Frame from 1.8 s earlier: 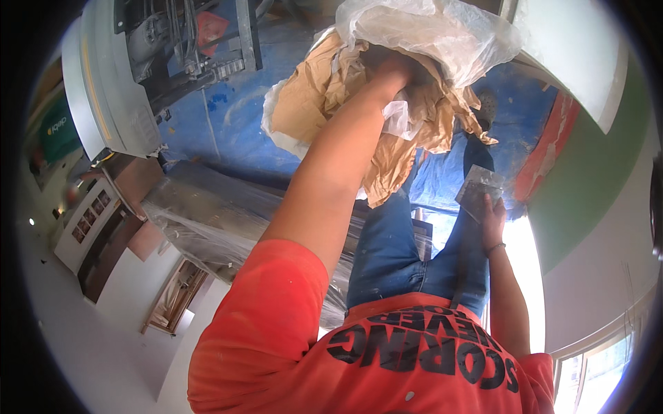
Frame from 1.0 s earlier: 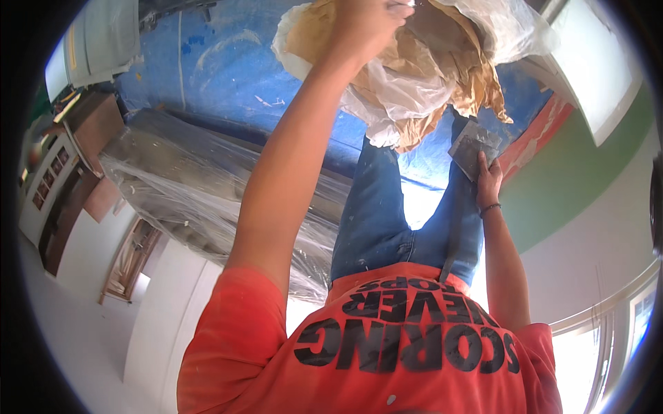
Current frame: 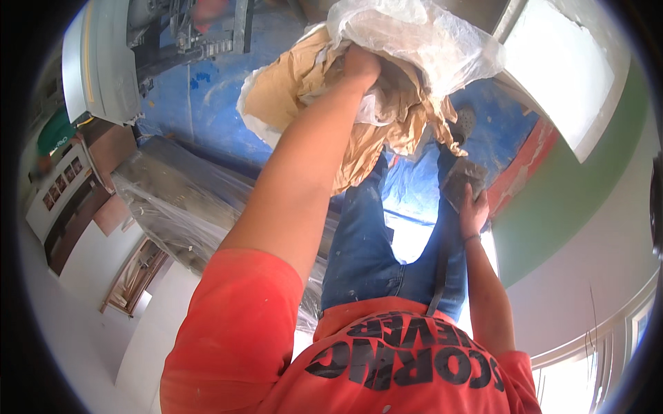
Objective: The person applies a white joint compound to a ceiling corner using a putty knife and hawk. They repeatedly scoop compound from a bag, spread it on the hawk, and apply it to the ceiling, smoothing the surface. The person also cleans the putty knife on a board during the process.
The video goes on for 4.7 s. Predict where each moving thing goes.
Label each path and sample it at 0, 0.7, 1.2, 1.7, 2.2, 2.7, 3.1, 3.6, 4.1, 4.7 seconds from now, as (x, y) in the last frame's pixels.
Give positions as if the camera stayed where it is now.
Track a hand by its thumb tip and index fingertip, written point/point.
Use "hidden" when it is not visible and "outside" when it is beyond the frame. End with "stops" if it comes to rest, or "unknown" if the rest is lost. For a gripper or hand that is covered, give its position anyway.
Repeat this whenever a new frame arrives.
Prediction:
wide steel scraper blade: (464, 179) (465, 181) (463, 181) (462, 182) (458, 186) (454, 189) (458, 190) (475, 184) (476, 155) (313, 97)
small dark steel scraper blade: (460, 190) (460, 191) (459, 190) (458, 192) (453, 196) (448, 199) (453, 200) (469, 198) (460, 179) (400, 123)
left hand: (374, 50)/(370, 44) (361, 57)/(358, 56) (362, 41)/(365, 43) (377, 54)/(371, 49) (230, 98)/(222, 93) (365, 58)/(367, 56) (360, 53)/(359, 51) (369, 60)/(369, 54) (229, 103)/(220, 93) (289, 102)/(311, 104)
right hand: (467, 182)/(474, 193) (469, 185)/(473, 201) (467, 184)/(472, 199) (466, 185)/(471, 201) (462, 192)/(465, 193) (460, 194)/(459, 201) (464, 195)/(462, 203) (482, 194)/(479, 191) (480, 181)/(479, 166) (423, 118)/(423, 108)

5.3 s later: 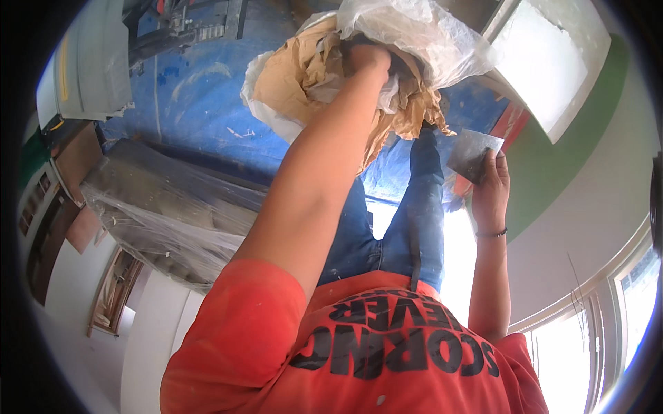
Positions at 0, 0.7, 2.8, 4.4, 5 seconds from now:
wide steel scraper blade: (357, 43) hidden hidden (354, 77) (356, 72)
small dark steel scraper blade: (473, 155) (466, 169) (467, 195) (547, 162) (559, 181)
left hand: (379, 47)/(376, 48) (382, 49)/(374, 45) (377, 64)/(377, 60) (349, 81)/(345, 64) (359, 87)/(350, 67)
right hand: (492, 152)/(483, 147) (485, 166)/(474, 162) (483, 192)/(475, 189) (562, 158)/(553, 148) (575, 184)/(568, 173)

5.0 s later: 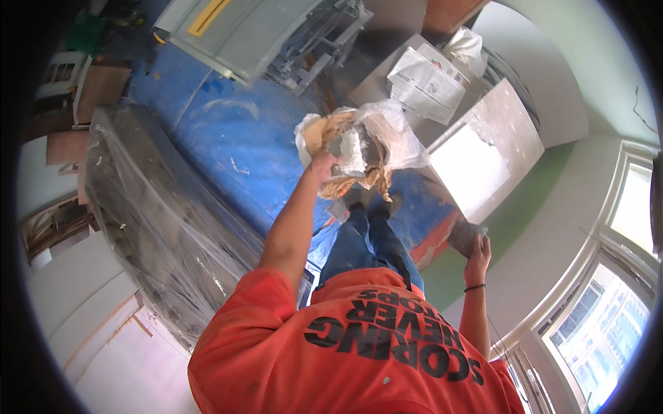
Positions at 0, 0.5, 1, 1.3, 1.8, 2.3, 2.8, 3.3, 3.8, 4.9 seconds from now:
wide steel scraper blade: (349, 151) (342, 147) (386, 133) (442, 140) (454, 156) (474, 154) (478, 164) (464, 171) (460, 176) (457, 159)
small dark steel scraper blade: (466, 237) (466, 234) (481, 224) (494, 246) (483, 285) (492, 266) (481, 275) (482, 278) (480, 279) (497, 244)
left hand: (347, 161)/(346, 147) (340, 150)/(338, 138) (381, 138)/(381, 126) (440, 142)/(441, 132) (453, 170)/(450, 164) (469, 162)/(472, 153) (472, 170)/(473, 161) (462, 172)/(456, 166) (460, 168)/(459, 170) (460, 163)/(449, 162)
right hand: (478, 237)/(474, 233) (478, 235)/(473, 229) (490, 223)/(488, 217) (503, 245)/(501, 242) (494, 283)/(490, 283) (501, 264)/(498, 262) (491, 274)/(488, 272) (492, 276)/(489, 275) (490, 276)/(487, 275) (509, 240)/(503, 235)

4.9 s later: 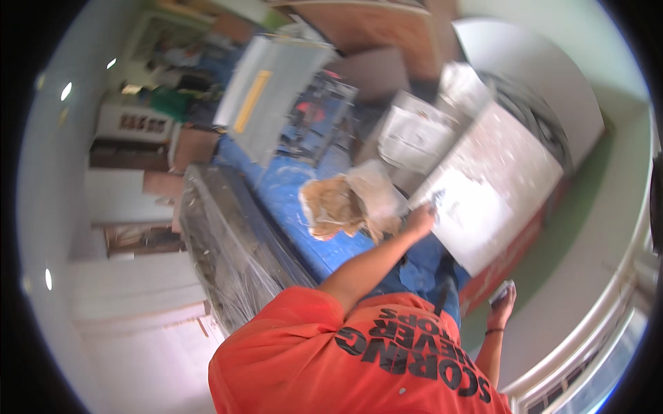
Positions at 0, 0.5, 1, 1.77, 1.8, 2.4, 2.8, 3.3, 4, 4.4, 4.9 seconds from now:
wide steel scraper blade: (436, 204) (438, 197) (458, 204) (366, 244) (362, 243) (292, 238) (268, 243) (255, 238) (259, 246) (261, 248) (258, 234)
small dark steel scraper blade: (501, 293) (484, 208) (479, 213) (381, 248) (375, 248) (304, 241) (280, 242) (266, 236) (268, 248) (271, 248) (269, 232)
brown paper and white plastic compound bag: (350, 203) (350, 203) (350, 203) (350, 203) (350, 203) (350, 203) (350, 203) (354, 191) (368, 194) (382, 199) (387, 199)
left hand: (436, 208)/(430, 208) (435, 199)/(427, 204) (451, 207)/(444, 211) (358, 240)/(365, 233) (353, 240)/(360, 233) (269, 286)/(276, 283) (267, 247)/(272, 243) (253, 238)/(257, 239) (257, 246)/(260, 248) (262, 249)/(265, 253) (259, 234)/(262, 236)
right hand: (515, 288)/(514, 282) (495, 204)/(488, 196) (485, 207)/(489, 197) (367, 246)/(369, 235) (360, 246)/(363, 236) (292, 235)/(297, 228) (273, 239)/(278, 234) (356, 211)/(365, 194) (368, 197)/(379, 185) (370, 206)/(391, 191) (381, 204)/(395, 196)

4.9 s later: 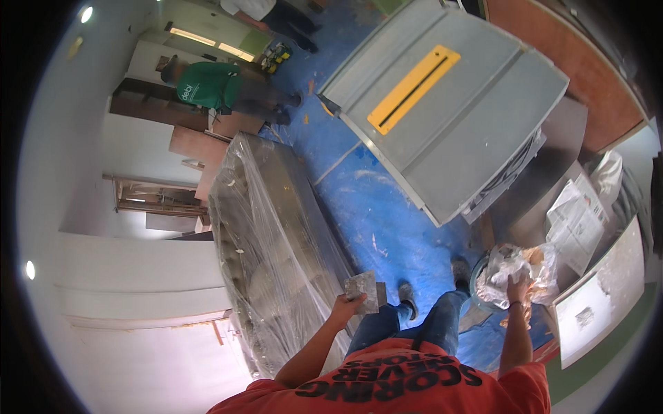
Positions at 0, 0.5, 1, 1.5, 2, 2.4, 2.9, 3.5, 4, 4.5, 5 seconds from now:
wide steel scraper blade: (360, 293) (374, 261) (407, 269) (434, 356) (395, 391) (410, 398) (478, 412) outside outside outside outside
small dark steel scraper blade: (379, 294) (398, 268) (414, 289) hidden hidden hidden outside outside outside outside outside
left hand: (364, 296)/(365, 296) (370, 262)/(379, 264) (358, 241)/(358, 241) (351, 261)/(351, 254) (362, 293)/(358, 292) (410, 339)/(418, 327) (483, 402)/(486, 401) outside outside outside outside
right hand: (509, 276)/(523, 271) (407, 261)/(403, 254) (413, 274)/(416, 269) (437, 358)/(443, 357) (394, 398)/(397, 397) (407, 405)/(412, 398) outside outside outside outside outside

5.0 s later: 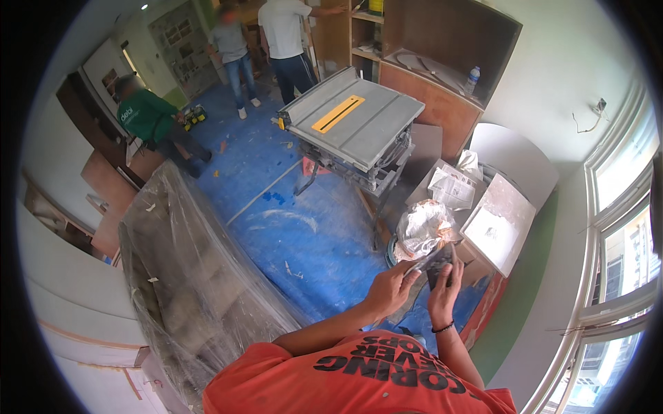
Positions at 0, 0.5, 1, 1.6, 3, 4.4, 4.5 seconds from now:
wide steel scraper blade: (426, 260) (329, 237) (365, 236) (369, 233) (365, 230) (372, 234) (371, 235)
small dark steel scraper blade: (441, 267) (397, 269) (345, 278) (356, 266) (356, 264) (364, 256) (365, 256)
left hand: (416, 268)/(414, 257) (337, 230)/(356, 227) (367, 227)/(397, 238) (369, 223)/(397, 231) (368, 219)/(399, 231) (372, 227)/(404, 233) (371, 229)/(401, 235)
right hand: (446, 266)/(449, 250) (399, 289)/(393, 268) (352, 300)/(332, 276) (360, 284)/(341, 260) (360, 290)/(342, 263) (370, 274)/(356, 249) (373, 269)/(361, 243)

